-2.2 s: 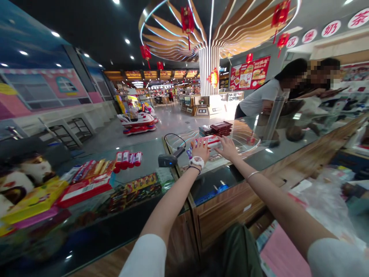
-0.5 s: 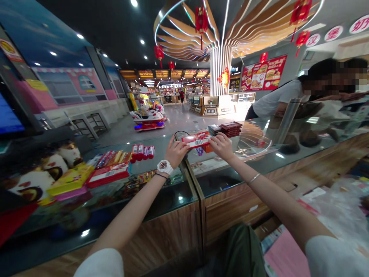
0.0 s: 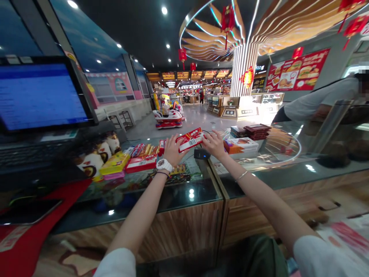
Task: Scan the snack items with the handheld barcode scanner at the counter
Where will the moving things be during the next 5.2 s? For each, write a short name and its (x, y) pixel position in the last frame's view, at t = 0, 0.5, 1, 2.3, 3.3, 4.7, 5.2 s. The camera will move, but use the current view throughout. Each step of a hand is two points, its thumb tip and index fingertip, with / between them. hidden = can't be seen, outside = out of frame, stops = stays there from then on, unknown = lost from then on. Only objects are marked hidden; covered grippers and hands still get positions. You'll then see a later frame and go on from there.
red snack box: (190, 139) (191, 142) (193, 144) (183, 141) (180, 140) (176, 140) (177, 140)
black handheld barcode scanner: (202, 154) (202, 154) (202, 154) (204, 153) (203, 141) (191, 149) (191, 154)
left hand: (189, 150)/(184, 139) (187, 151)/(186, 140) (187, 153)/(189, 141) (178, 151)/(180, 141) (177, 150)/(177, 141) (173, 151)/(173, 141) (173, 151)/(173, 141)
right hand: (202, 141)/(200, 141) (203, 148)/(199, 141) (201, 151)/(199, 145) (211, 157)/(203, 147) (205, 149)/(201, 141) (196, 157)/(197, 153) (199, 159)/(193, 151)

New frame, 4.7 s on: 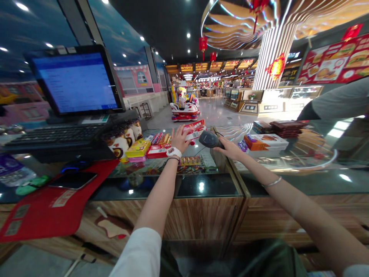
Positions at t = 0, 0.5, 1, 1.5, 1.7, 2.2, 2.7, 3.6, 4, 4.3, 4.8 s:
red snack box: (194, 130) (195, 130) (198, 131) (202, 132) (202, 132) (208, 134) (192, 145) (166, 151) stops
black handheld barcode scanner: (210, 139) (209, 145) (221, 147) (224, 146) stops
left hand: (189, 140)/(190, 130) (190, 140)/(190, 131) (193, 141)/(193, 131) (197, 142)/(197, 132) (197, 142)/(198, 133) (201, 143)/(203, 133) (185, 155)/(188, 145) (157, 157)/(163, 152) (158, 160)/(164, 155) stops
right hand: (213, 149)/(214, 145) (216, 151)/(210, 142) (231, 146)/(219, 141) (232, 148)/(220, 143) (231, 148)/(221, 144) (219, 143)/(218, 128) (203, 153)/(199, 141) (171, 156)/(170, 148) (173, 156)/(172, 150) (175, 159)/(171, 154) (176, 160)/(170, 153)

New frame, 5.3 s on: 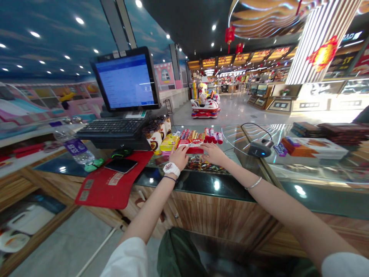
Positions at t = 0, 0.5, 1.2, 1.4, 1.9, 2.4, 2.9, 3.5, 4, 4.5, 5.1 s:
white and orange Dove chocolate box: (314, 146) (314, 146) (314, 146) (314, 146) (313, 140) (303, 139) (310, 140) (312, 141) (292, 129) (245, 126) (247, 130)
left hand: (186, 154)/(190, 147) (197, 153)/(199, 144) (270, 156)/(276, 146) (285, 156)/(291, 146) (294, 147)/(300, 137) (282, 139)/(285, 138) (301, 150)/(300, 138) (296, 144)/(305, 141) (264, 138)/(273, 133) (223, 133)/(228, 127) (233, 138)/(231, 120)
right hand: (203, 155)/(198, 147) (215, 153)/(209, 139) (294, 155)/(292, 143) (302, 155)/(302, 141) (308, 151)/(311, 136) (311, 152)/(314, 136) (331, 153)/(337, 136) (342, 151)/(339, 145) (313, 139)/(310, 139) (260, 133)/(257, 129) (262, 131)/(262, 123)

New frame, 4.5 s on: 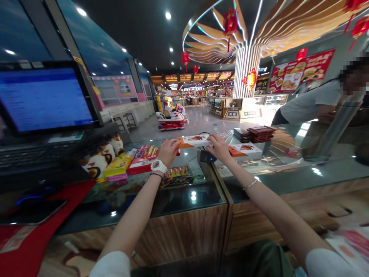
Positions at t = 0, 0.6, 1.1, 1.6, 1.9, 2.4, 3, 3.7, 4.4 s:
white and orange Dove chocolate box: (194, 141) (196, 145) (196, 147) (195, 151) (192, 145) (196, 141) (191, 148) (184, 146) (182, 144)
left hand: (177, 149)/(182, 143) (187, 153)/(182, 137) (182, 156)/(182, 137) (186, 164)/(185, 144) (184, 159)/(179, 141) (187, 153)/(184, 137) (187, 152)/(190, 149) (178, 149)/(179, 147) (175, 149)/(177, 146)
right hand: (208, 145)/(205, 142) (208, 144)/(208, 136) (209, 144)/(207, 137) (207, 149)/(204, 138) (206, 146)/(204, 135) (205, 148)/(202, 139) (203, 152)/(193, 146) (221, 158)/(209, 149) (213, 155)/(206, 148)

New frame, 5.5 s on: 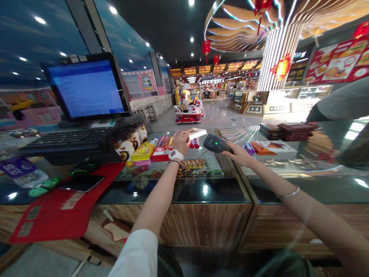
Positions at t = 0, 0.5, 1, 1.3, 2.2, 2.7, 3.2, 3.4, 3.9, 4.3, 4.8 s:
black handheld barcode scanner: (216, 143) (216, 146) (226, 153) (229, 152) stops
white and orange Dove chocolate box: (196, 134) (196, 134) (200, 133) (202, 134) (199, 135) (182, 143) (171, 145) (170, 147) stops
left hand: (188, 139)/(191, 138) (188, 139)/(192, 137) (192, 139)/(195, 137) (194, 139)/(197, 138) (199, 142)/(203, 138) (165, 147)/(167, 140) (153, 152)/(156, 147) (153, 155)/(156, 151) (151, 158)/(154, 153) (162, 160)/(166, 149) (163, 161)/(166, 151)
right hand: (221, 152)/(217, 147) (221, 156)/(218, 146) (236, 153)/(224, 149) (237, 154)/(226, 149) (209, 140)/(203, 137) (200, 141)/(194, 138) (188, 149)/(185, 142) (185, 152)/(185, 144) (182, 154)/(181, 150) (182, 157)/(180, 149) (182, 161)/(178, 151)

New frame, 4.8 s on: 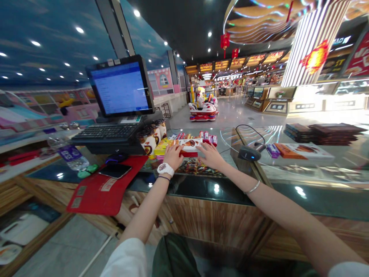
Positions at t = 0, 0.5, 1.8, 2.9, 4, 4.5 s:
white and orange Dove chocolate box: (303, 151) (303, 151) (301, 145) (308, 149) (233, 133) (231, 134)
left hand: (181, 155)/(185, 146) (205, 154)/(208, 141) (288, 158)/(287, 149) (291, 156)/(293, 150) (217, 135)/(222, 133) (222, 139)/(228, 133)
right hand: (199, 157)/(196, 147) (220, 152)/(216, 138) (297, 159)/(297, 145) (311, 155)/(302, 149) (242, 141)/(236, 131) (244, 141)/(237, 136)

